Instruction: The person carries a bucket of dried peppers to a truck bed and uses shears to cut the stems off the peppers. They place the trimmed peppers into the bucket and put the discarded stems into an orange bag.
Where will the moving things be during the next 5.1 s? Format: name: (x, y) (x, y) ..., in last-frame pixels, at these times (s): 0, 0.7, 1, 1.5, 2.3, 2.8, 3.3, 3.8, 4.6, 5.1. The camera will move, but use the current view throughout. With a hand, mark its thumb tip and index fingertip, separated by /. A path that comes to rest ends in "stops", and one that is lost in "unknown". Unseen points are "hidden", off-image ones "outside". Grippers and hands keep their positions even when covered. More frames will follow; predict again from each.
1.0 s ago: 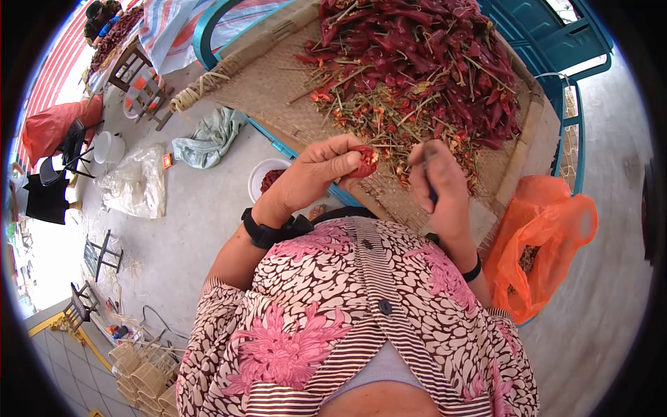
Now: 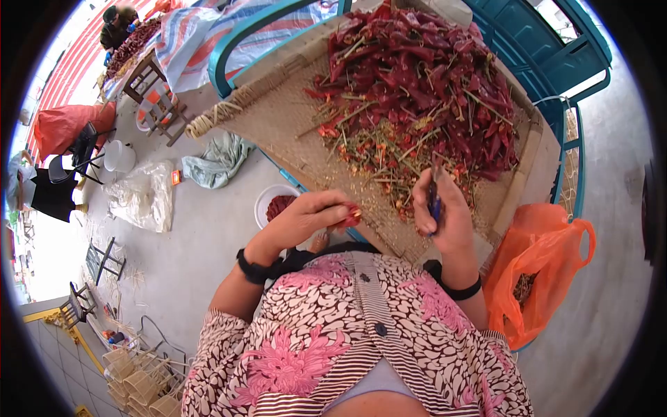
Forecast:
blue-handled shears: (435, 198) (381, 102) (398, 103) (381, 148) (392, 179) (427, 164) (386, 159) (389, 161) (410, 181) (397, 173)
dried red pepper: (348, 217) (273, 204) hidden hidden hidden hidden hidden hidden hidden hidden
small dried red pepper: hidden hidden hidden (353, 153) (359, 174) (356, 152) (361, 145) (366, 148) (367, 160) (369, 162)
left hand: (345, 215)/(354, 218) (272, 208)/(276, 203) (284, 230)/(288, 232) (351, 160)/(363, 143) (353, 169)/(357, 172) (351, 150)/(358, 147) (356, 145)/(356, 140) (360, 150)/(361, 145) (360, 155)/(365, 153) (362, 155)/(368, 153)
right hand: (445, 172)/(427, 185) (387, 113)/(385, 94) (388, 103)/(391, 96) (362, 149)/(359, 141) (386, 156)/(383, 157) (413, 167)/(426, 167) (382, 168)/(391, 148) (385, 170)/(395, 152) (413, 159)/(398, 166) (385, 184)/(398, 161)

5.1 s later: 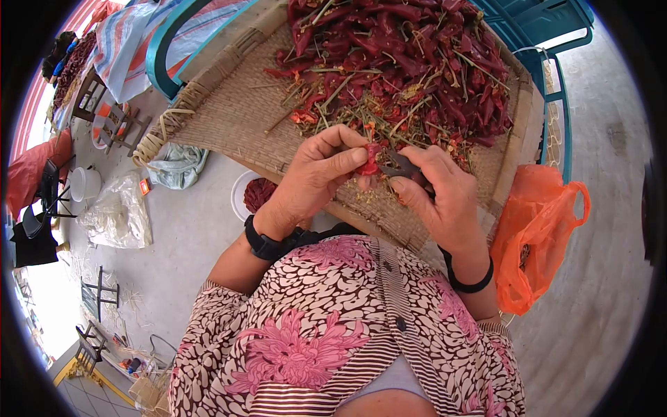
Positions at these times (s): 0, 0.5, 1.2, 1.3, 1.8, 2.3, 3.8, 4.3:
blue-handled shears: (406, 170) (392, 170) (402, 171) (399, 173) (409, 202) (419, 183) (440, 80) (408, 128)
small dried red pepper: (370, 160) (373, 163) (375, 172) (375, 174) (379, 180) (282, 206) hidden hidden
left hand: (361, 152)/(366, 148) (367, 158)/(370, 157) (372, 162)/(371, 166) (374, 165)/(372, 168) (373, 168)/(370, 176) (278, 200)/(288, 194) (292, 233)/(299, 229) (373, 131)/(372, 108)
right hand: (393, 185)/(405, 154) (394, 178)/(387, 174) (391, 181)/(399, 161) (389, 183)/(394, 168) (417, 172)/(397, 202) (421, 151)/(405, 158) (428, 77)/(433, 73) (392, 135)/(388, 133)

